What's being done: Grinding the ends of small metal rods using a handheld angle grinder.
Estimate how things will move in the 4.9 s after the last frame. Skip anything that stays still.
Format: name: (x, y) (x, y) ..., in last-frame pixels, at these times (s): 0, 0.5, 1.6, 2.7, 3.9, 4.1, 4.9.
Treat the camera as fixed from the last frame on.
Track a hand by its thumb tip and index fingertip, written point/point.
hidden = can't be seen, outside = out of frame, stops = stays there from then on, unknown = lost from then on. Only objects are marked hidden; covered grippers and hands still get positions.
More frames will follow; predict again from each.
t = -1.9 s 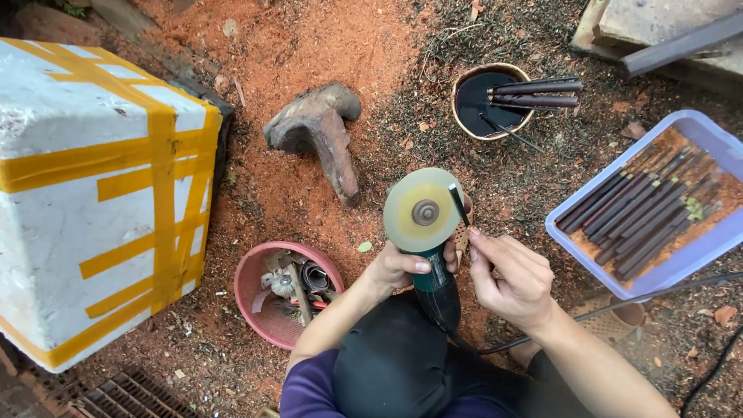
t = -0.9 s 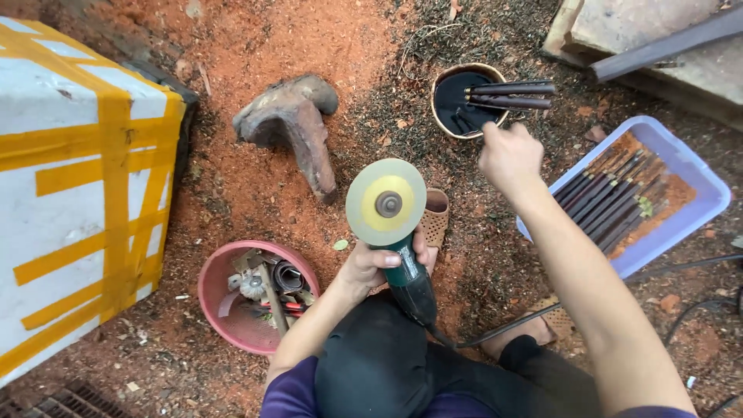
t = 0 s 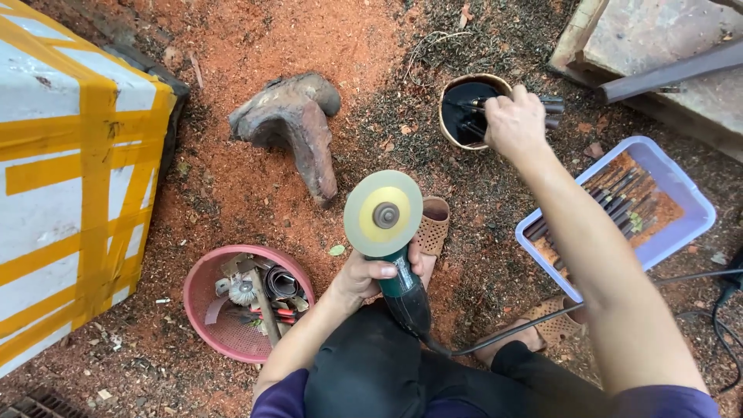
green angle grinder: (395, 250) (403, 255) (396, 251) (424, 261) stops
chisel with dark wooden handle: (528, 116) (528, 116) (519, 128) (510, 231) (474, 242) stops
left hand: (396, 277)/(415, 239) (409, 283)/(428, 244) (398, 271)/(416, 250) (427, 288)/(443, 259) stops
right hand: (494, 116)/(494, 115) (511, 175)/(511, 169) (488, 131)/(504, 111) (514, 249)/(528, 227) (482, 266)/(481, 246) stops

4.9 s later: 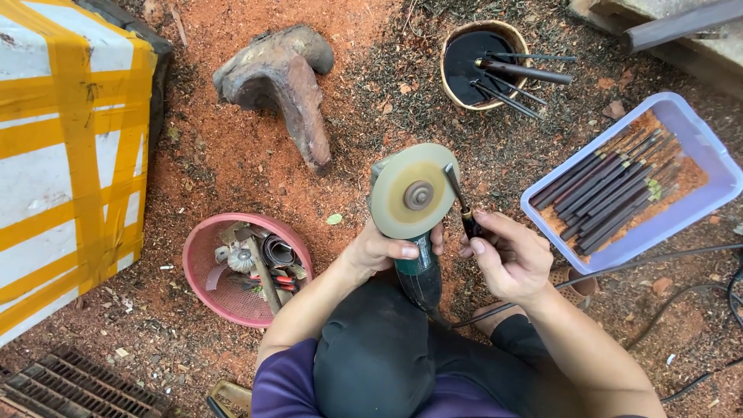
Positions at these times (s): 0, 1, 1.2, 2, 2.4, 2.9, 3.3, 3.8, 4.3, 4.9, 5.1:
chisel with dark wooden handle: (467, 215) (471, 210) (470, 210) (469, 214) (469, 213) (472, 211) (502, 210) (521, 226) (502, 227) (473, 214) (470, 212)
right hand: (476, 239)/(475, 219) (473, 233)/(479, 215) (473, 233)/(477, 215) (478, 238)/(476, 220) (473, 235)/(475, 217) (473, 232)/(478, 215) (493, 230)/(510, 208) (529, 242)/(523, 215) (514, 246)/(510, 219) (472, 234)/(491, 217) (468, 231)/(484, 217)

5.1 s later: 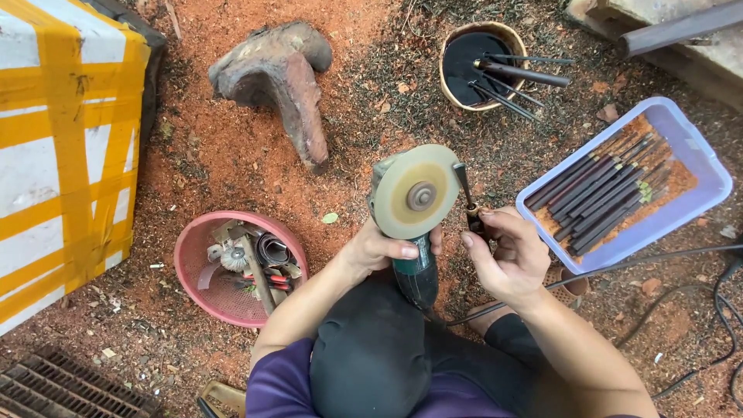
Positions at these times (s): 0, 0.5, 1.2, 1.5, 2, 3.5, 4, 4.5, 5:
green angle grinder: (414, 231) (414, 231) (416, 231) (416, 231) (414, 230) (380, 223) (398, 227) (420, 230) (424, 229)
chisel with dark wooden handle: (472, 212) (472, 212) (471, 214) (469, 215) (476, 212) (531, 75) stops
chisel with dark wooden handle: (522, 73) (522, 73) (522, 73) (522, 73) (522, 73) (522, 73) (526, 177) (575, 230) (500, 218)
left hand: (418, 258)/(433, 232) (417, 259)/(432, 233) (418, 259)/(433, 233) (417, 260)/(434, 233) (416, 258)/(432, 236) (382, 243)/(402, 225) (404, 255)/(426, 216) (420, 258)/(443, 224) (425, 258)/(444, 231)
right hand: (468, 231)/(485, 217) (468, 230)/(481, 216) (469, 235)/(479, 218) (471, 236)/(476, 219) (471, 231)/(486, 214) (509, 79)/(523, 70) (511, 199)/(531, 179) (541, 241)/(530, 219) (478, 238)/(497, 220)

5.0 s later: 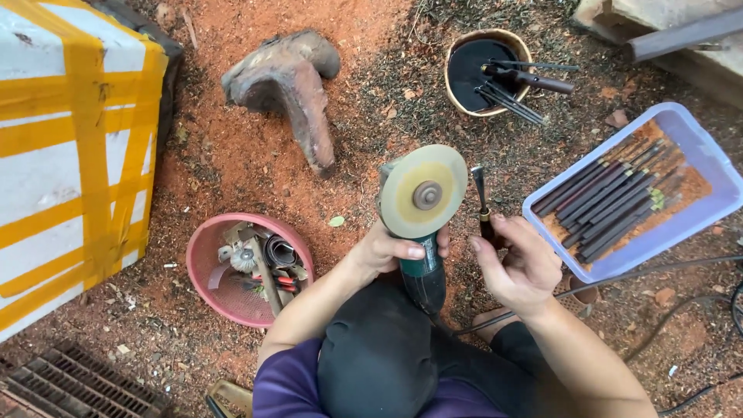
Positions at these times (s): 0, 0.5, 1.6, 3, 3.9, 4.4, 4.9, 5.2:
chisel with dark wooden handle: (485, 217) (472, 212) (471, 212) (474, 210) stops
right hand: (476, 241)/(495, 223) (470, 230)/(484, 217) stops

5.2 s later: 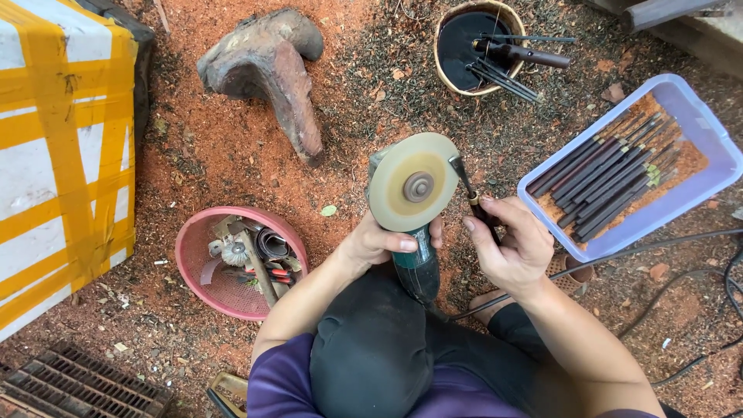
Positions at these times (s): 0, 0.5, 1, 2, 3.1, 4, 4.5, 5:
green angle grinder: (413, 222) (413, 221) (413, 221) (414, 222) (412, 221) (410, 220) (384, 217) (381, 218)
chisel with dark wooden handle: (474, 201) (474, 202) (478, 203) (480, 202) (480, 202) (500, 205) (524, 58) (520, 141)
left hand: (417, 251)/(433, 226) (416, 251)/(433, 225) (416, 252)/(433, 226) (416, 253)/(433, 227) (415, 252)/(433, 225) (412, 247)/(430, 224) (385, 237)/(408, 213) (385, 243)/(409, 208)
right hand: (468, 215)/(479, 203) (472, 214)/(479, 201) (480, 217)/(483, 202) (476, 210)/(486, 201) (480, 212)/(486, 201) (513, 211)/(496, 191) (505, 58)/(509, 52) (528, 155)/(510, 140)

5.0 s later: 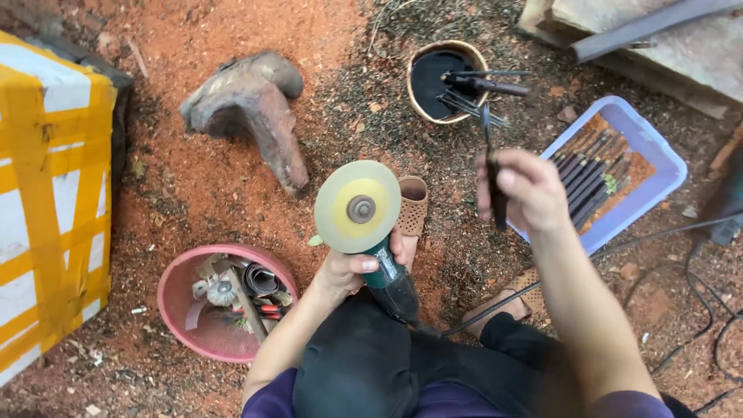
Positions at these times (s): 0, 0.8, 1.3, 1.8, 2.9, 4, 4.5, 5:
green angle grinder: (373, 244) (400, 241) stops
chisel with dark wooden handle: (492, 163) (479, 219) (465, 217) (465, 218) (464, 218) (465, 218) stops
left hand: (379, 268)/(398, 232) (405, 267)/(423, 236) (408, 269)/(423, 241) (408, 270)/(421, 244) stops
right hand: (501, 175)/(483, 163) (479, 237)/(483, 211) (460, 230)/(469, 219) (459, 227)/(469, 219) (464, 230)/(465, 218) (466, 229)/(466, 217) (465, 226)/(468, 214) (463, 220)/(474, 213)

